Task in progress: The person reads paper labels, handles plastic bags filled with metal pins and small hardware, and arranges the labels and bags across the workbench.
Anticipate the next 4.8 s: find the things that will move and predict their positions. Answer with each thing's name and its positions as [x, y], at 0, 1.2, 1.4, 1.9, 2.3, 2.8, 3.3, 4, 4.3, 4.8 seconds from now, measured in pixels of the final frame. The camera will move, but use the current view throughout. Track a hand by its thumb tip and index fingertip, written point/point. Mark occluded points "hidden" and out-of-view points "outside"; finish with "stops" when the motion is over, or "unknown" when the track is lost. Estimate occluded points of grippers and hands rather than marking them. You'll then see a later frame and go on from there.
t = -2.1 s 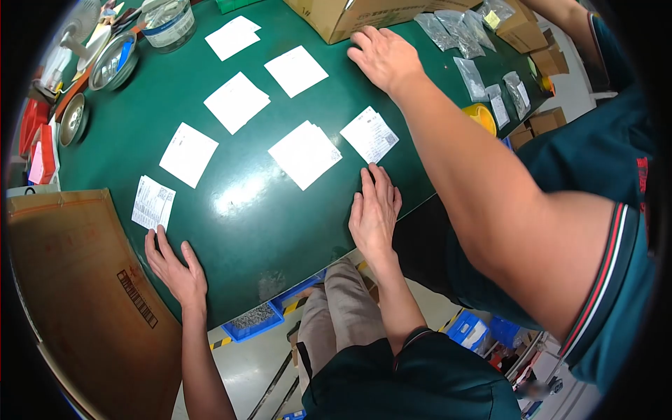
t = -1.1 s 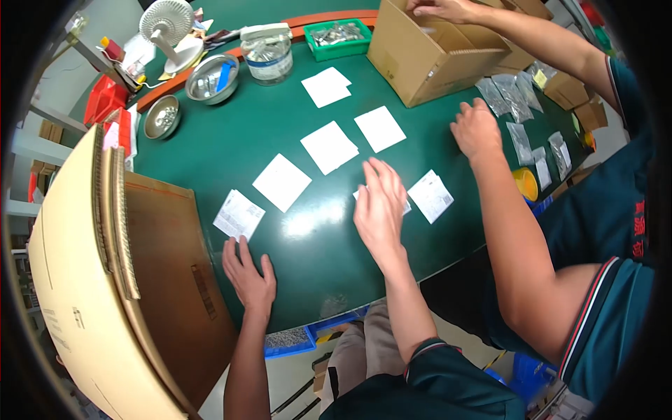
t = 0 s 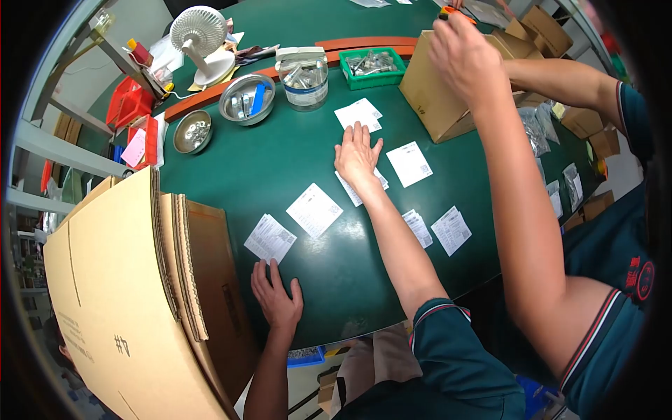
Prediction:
right hand: [337, 148]/[351, 128] [280, 197]/[291, 172] [281, 197]/[292, 172] [280, 198]/[292, 172] [281, 198]/[292, 172] [297, 217]/[290, 198] [305, 262]/[284, 242] [317, 266]/[300, 245] [328, 260]/[317, 241] [326, 258]/[316, 240]

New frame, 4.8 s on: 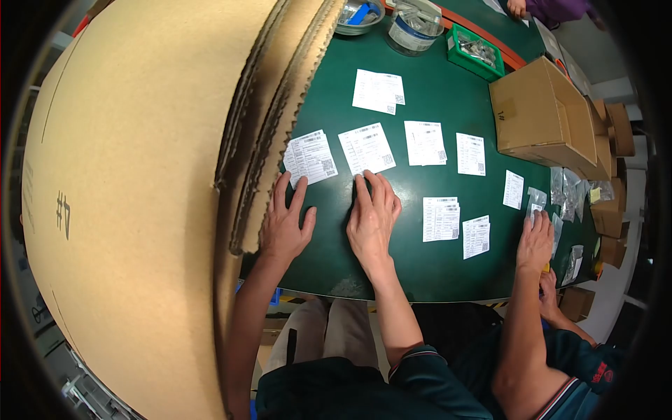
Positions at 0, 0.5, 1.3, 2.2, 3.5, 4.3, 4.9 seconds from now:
white printed paper label stack: [366, 150] [366, 150] [362, 153] outside [553, 417] [602, 338] [601, 280]
right hand: [362, 202]/[361, 178] [362, 199]/[363, 176] [376, 160]/[389, 147] outside [536, 412]/[535, 412] [587, 334]/[585, 336] [586, 279]/[586, 280]

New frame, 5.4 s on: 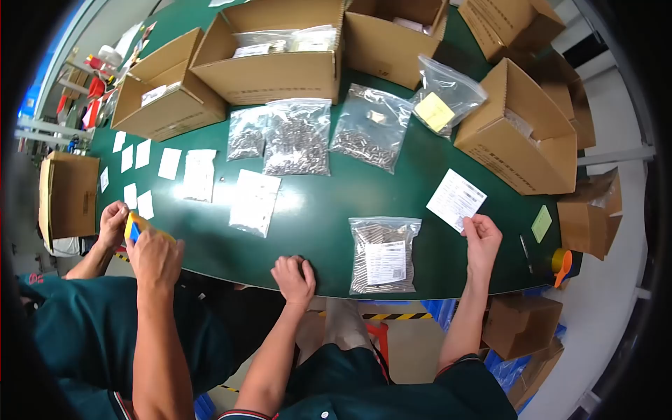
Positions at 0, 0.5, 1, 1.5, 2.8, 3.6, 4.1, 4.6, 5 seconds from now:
white printed paper label stack: [457, 199] [433, 178] [376, 131] [425, 149] [375, 128] stops
left hand: [305, 261]/[301, 261] [306, 262]/[300, 261] [306, 262]/[300, 262] [305, 262]/[300, 262] [307, 262]/[299, 261] [308, 263]/[301, 260] [325, 323]/[316, 316] [219, 370]/[225, 368] [239, 389]/[242, 388]
right hand: [465, 218]/[466, 218] [444, 193]/[444, 195] [387, 140]/[390, 138] [433, 163]/[436, 159] [367, 151]/[368, 140] [317, 191]/[303, 151] [307, 182]/[304, 150] [305, 231]/[309, 216] [294, 362]/[302, 360]

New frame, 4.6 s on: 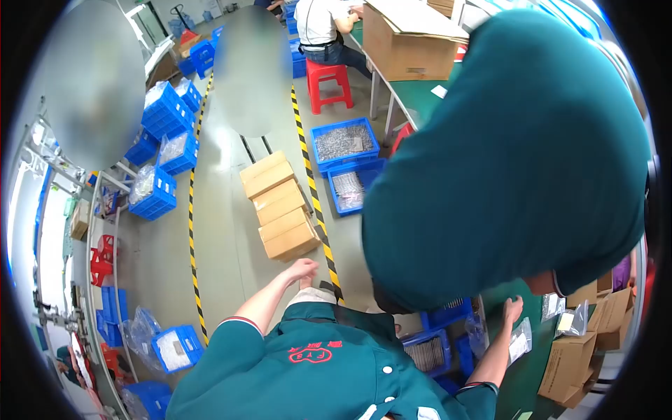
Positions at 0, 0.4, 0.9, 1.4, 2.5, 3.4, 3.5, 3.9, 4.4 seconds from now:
white printed paper label stack: [439, 91] [439, 91] [439, 91] [439, 91] [444, 97] [373, 109] [375, 130] [375, 325] [451, 384]
left hand: [317, 263]/[316, 267] [256, 277]/[257, 280] [233, 267]/[233, 270] [381, 99]/[385, 96] unknown
right hand: [512, 298]/[517, 296] [382, 339]/[383, 344] [313, 221]/[319, 231] [372, 119]/[370, 126] [452, 95]/[455, 92] [376, 110]/[378, 108] [356, 131]/[357, 130] [367, 329]/[384, 337] [443, 390]/[456, 398]

